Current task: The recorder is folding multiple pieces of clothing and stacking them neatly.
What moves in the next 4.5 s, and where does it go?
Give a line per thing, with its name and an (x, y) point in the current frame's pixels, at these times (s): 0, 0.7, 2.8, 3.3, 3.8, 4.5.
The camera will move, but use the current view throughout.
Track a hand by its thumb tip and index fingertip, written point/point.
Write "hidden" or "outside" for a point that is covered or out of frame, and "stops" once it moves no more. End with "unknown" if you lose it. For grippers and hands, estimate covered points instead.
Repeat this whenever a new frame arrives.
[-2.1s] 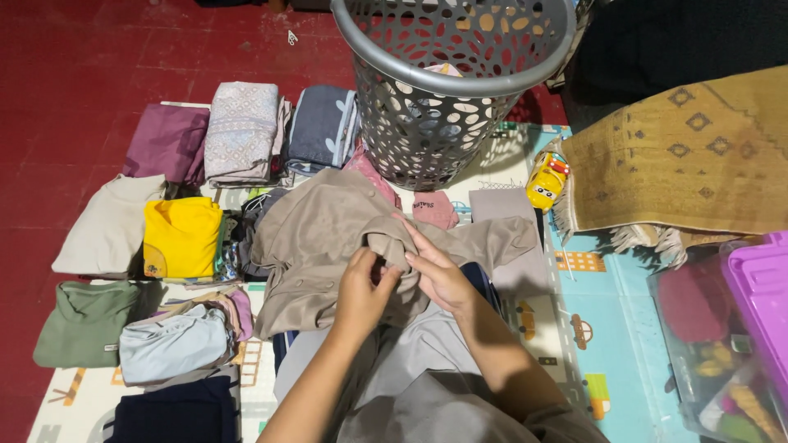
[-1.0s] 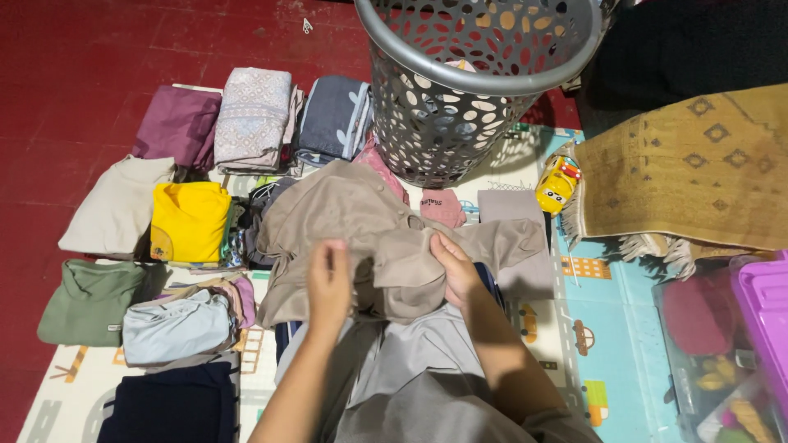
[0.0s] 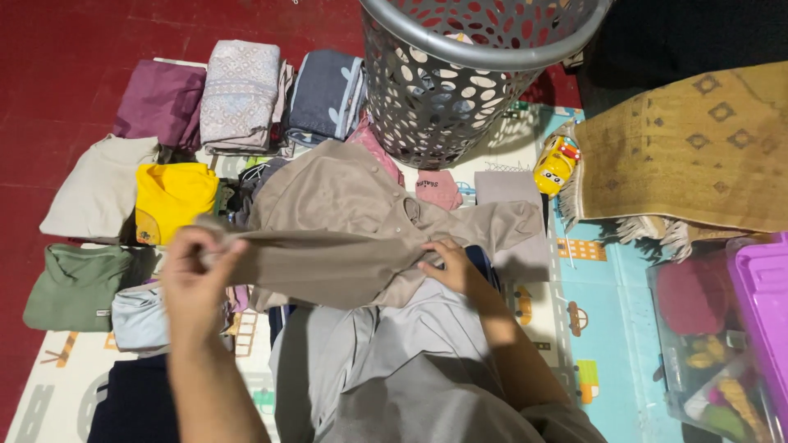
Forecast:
beige long-sleeved buttoned garment: (357, 224) (322, 244) (395, 258) (381, 236) (354, 268) (374, 263)
left hand: (241, 251)/(217, 251) (42, 360)/(34, 366) (120, 314)/(143, 275) unknown
right hand: (423, 267)/(422, 249) (358, 241)/(364, 239) (753, 169)/(755, 173) outside (705, 151)/(717, 154) (491, 203)/(498, 191)

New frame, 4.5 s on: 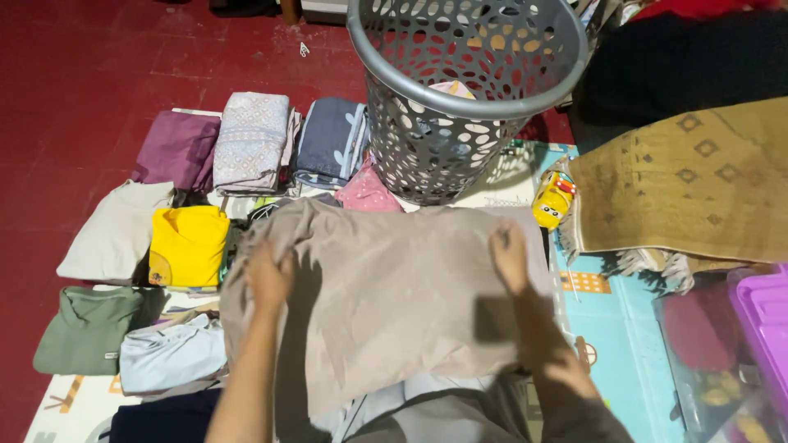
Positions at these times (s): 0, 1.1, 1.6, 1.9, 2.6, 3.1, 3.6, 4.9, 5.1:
beige long-sleeved buttoned garment: (382, 295) (380, 289) (370, 291) (367, 288) (370, 282) (358, 281) (356, 275) (368, 296) (367, 293)
left hand: (287, 257)/(271, 240) (349, 340)/(343, 319) (365, 374)/(370, 343) (317, 363)/(327, 337) (186, 378)/(185, 366) (196, 308)/(200, 304) (291, 352)/(275, 335) (283, 345)/(276, 359) (312, 362)/(305, 370)
right hand: (495, 235)/(501, 224) (422, 380)/(417, 354) (430, 353)/(421, 330) (446, 330)/(433, 320) (587, 287)/(589, 277) (557, 294)/(540, 270) (451, 304)/(445, 286) (539, 271)/(541, 269) (538, 266)/(541, 264)

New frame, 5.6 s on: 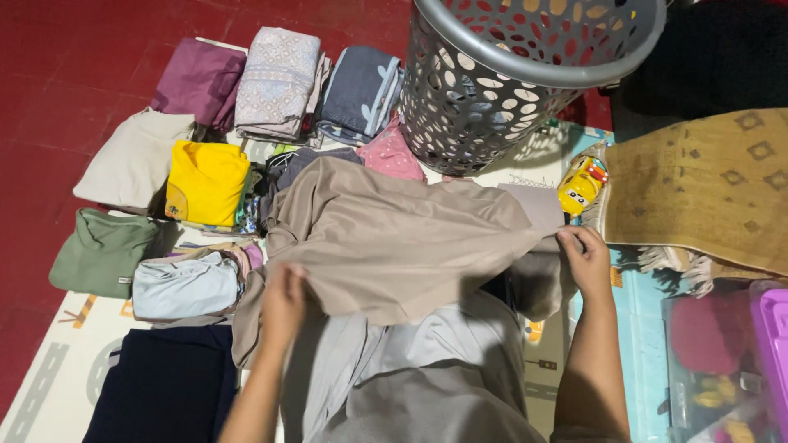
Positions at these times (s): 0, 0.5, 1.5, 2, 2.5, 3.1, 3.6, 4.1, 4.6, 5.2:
beige long-sleeved buttoned garment: (394, 244) (369, 231) (357, 237) (381, 299) (376, 264) (373, 263) (359, 266) (368, 263) (360, 241) (360, 269)
left hand: (298, 273)/(292, 266) (162, 179)/(169, 164) unknown
right hand: (560, 235)/(562, 230) (523, 261)/(530, 259) (554, 301)/(546, 276) (636, 398)/(628, 376) (575, 233)/(576, 214) (550, 328)/(545, 320) (577, 318)/(573, 320) (621, 304)/(609, 300) (654, 260)/(645, 252) (600, 326)/(590, 326)

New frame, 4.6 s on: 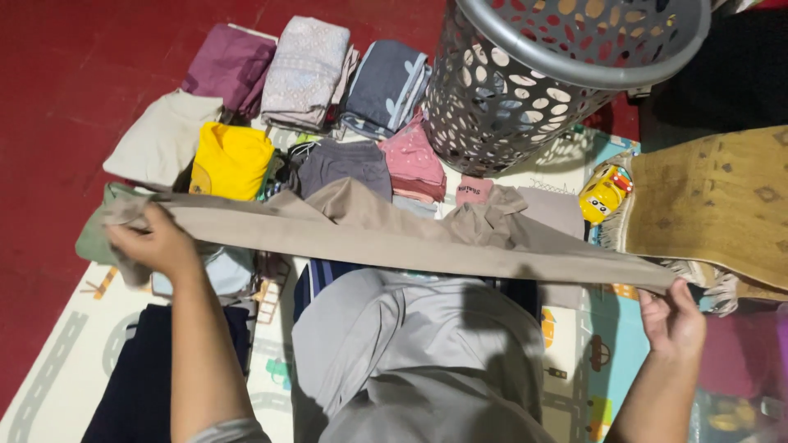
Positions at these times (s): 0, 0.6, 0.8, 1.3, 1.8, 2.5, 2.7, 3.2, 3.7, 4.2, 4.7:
beige long-sleeved buttoned garment: (376, 236) (371, 263) (374, 264) (372, 267) (366, 267) (356, 261) stops
left hand: (145, 205)/(127, 203) (208, 282)/(212, 286) (195, 273)/(187, 288) (175, 283)/(156, 300) (198, 250)/(186, 240) (312, 225)/(309, 210) (283, 225)/(280, 211) (272, 298)/(271, 274) (255, 268)/(245, 255) (212, 201)/(216, 198) (239, 284)/(227, 276)
right hand: (676, 281)/(666, 272) (611, 343)/(601, 342) (607, 351)/(602, 354) (613, 366)/(617, 359) (578, 324)/(591, 316) (380, 270)/(383, 257) (379, 263)/(382, 254) (387, 280)/(373, 271) (380, 277)/(370, 267) (386, 256)/(381, 248) (375, 293)/(366, 278)

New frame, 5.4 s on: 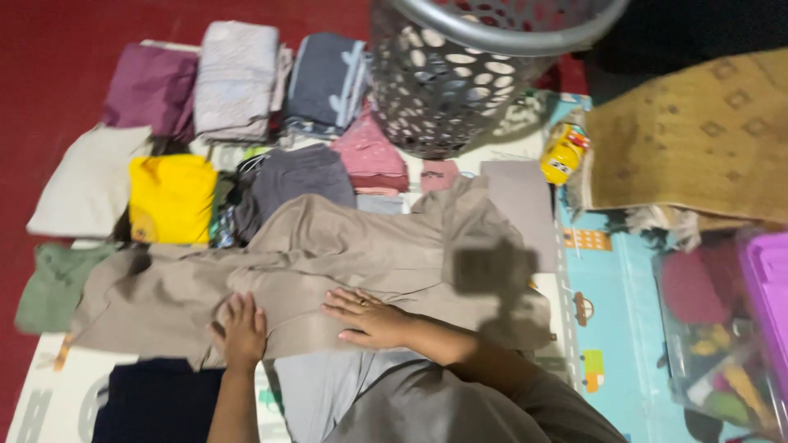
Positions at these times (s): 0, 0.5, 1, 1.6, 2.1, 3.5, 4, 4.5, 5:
beige long-sleeved buttoned garment: (326, 281) (319, 274) (338, 277) (361, 272) (387, 275) (353, 274) (345, 276) (341, 281) (327, 270)
left hand: (266, 307)/(251, 287) (396, 231)/(395, 217) (443, 232)/(440, 226) (483, 188)/(478, 196) (497, 162)/(495, 149) (333, 318)/(353, 307) (370, 294)/(362, 264) (290, 295)/(269, 281) (231, 270)/(206, 261)
right hand: (344, 334)/(326, 303) (500, 239)/(506, 235) (512, 218)/(511, 221) (530, 258)/(513, 239) (535, 264)/(530, 246) (566, 334)/(563, 329) (505, 300)/(501, 275) (491, 297)/(485, 269) (416, 224)/(416, 201)

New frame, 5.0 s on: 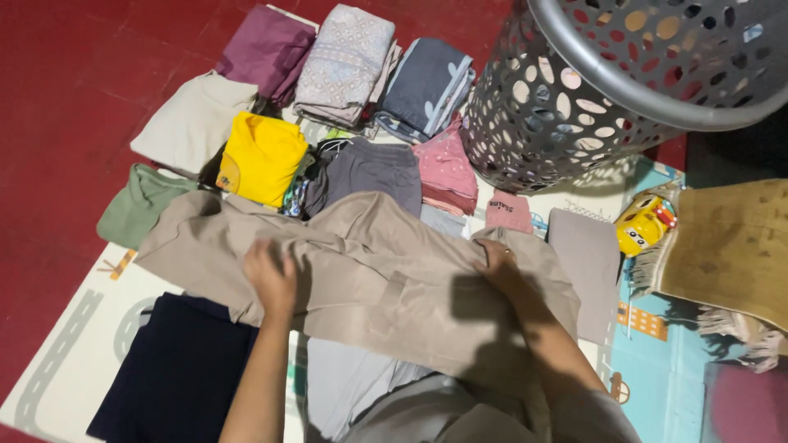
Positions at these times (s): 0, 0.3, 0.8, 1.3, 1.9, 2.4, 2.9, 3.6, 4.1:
beige long-sleeved buttoned garment: (369, 281) (357, 277) (365, 266) (371, 253) (368, 252) (343, 252) (326, 252) (314, 241) (349, 245)
left hand: (284, 256)/(265, 241) (339, 223)/(329, 200) (301, 201)/(300, 191) (283, 169)/(278, 143) (265, 116)/(261, 98) (227, 287)/(201, 302) (198, 264)/(192, 270) (170, 272)/(157, 284) (247, 223)/(224, 206)
right hand: (471, 262)/(477, 239) (460, 259)/(469, 239) (496, 239)/(495, 231) (515, 228)/(524, 229) (498, 228)/(498, 224) (326, 217)/(305, 194) (277, 188)/(278, 178) (278, 143)/(267, 105) (448, 222)/(465, 207)

